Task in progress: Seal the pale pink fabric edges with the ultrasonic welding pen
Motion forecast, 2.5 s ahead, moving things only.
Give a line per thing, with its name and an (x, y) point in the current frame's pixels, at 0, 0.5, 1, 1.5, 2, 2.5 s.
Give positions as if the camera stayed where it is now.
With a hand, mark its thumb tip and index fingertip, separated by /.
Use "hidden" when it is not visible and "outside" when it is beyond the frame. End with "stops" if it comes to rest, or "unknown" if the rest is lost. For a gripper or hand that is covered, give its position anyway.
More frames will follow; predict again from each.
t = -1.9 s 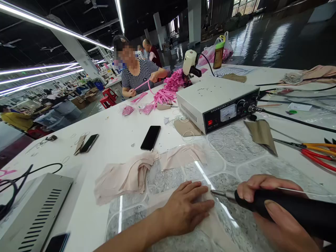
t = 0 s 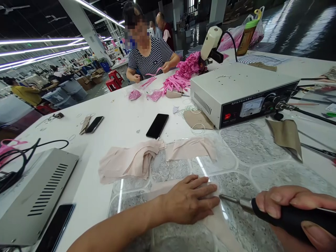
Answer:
black ultrasonic welding pen: (285, 216) (286, 215) (315, 244) (302, 232) (292, 226) (289, 226)
left hand: (213, 216)/(218, 202) (213, 215)/(218, 201) (213, 222)/(214, 207) (213, 225)/(215, 209) (214, 225)/(219, 210) (215, 227)/(219, 211)
right hand: (295, 214)/(296, 206) (296, 213)/(297, 206) (315, 239)/(304, 225) (308, 230)/(308, 217) (320, 230)/(312, 220) (304, 228)/(302, 218)

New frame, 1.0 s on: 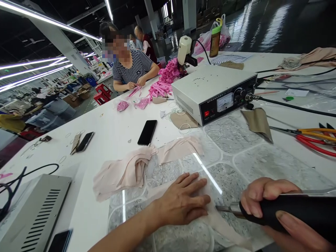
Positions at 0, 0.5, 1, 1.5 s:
black ultrasonic welding pen: (278, 212) (270, 205) (264, 202) (262, 202)
right hand: (278, 208)/(269, 199) (273, 202)/(271, 191) (283, 200)/(276, 193) (271, 201)/(271, 193)

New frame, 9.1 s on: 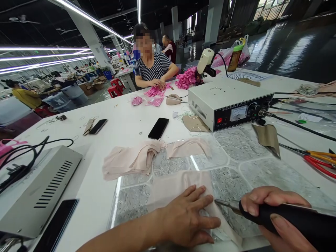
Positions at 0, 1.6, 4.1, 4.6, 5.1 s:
black ultrasonic welding pen: (278, 216) hidden hidden hidden (272, 190)
pale pink fabric piece: (189, 196) (189, 195) hidden hidden (127, 194)
pale pink fabric piece: (189, 147) (189, 147) (188, 150) (191, 172) (203, 188)
left hand: (215, 246)/(219, 224) (199, 226)/(204, 208) (178, 163)/(181, 160) (182, 187)/(181, 190) (198, 184)/(199, 181)

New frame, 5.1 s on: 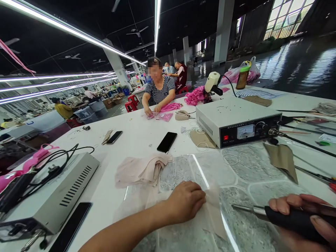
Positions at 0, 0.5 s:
black ultrasonic welding pen: (284, 218) (302, 228)
pale pink fabric piece: (209, 206) (219, 210)
left hand: (204, 201)/(206, 199) (226, 198)/(233, 185)
right hand: (306, 216)/(304, 201) (330, 230)/(324, 214)

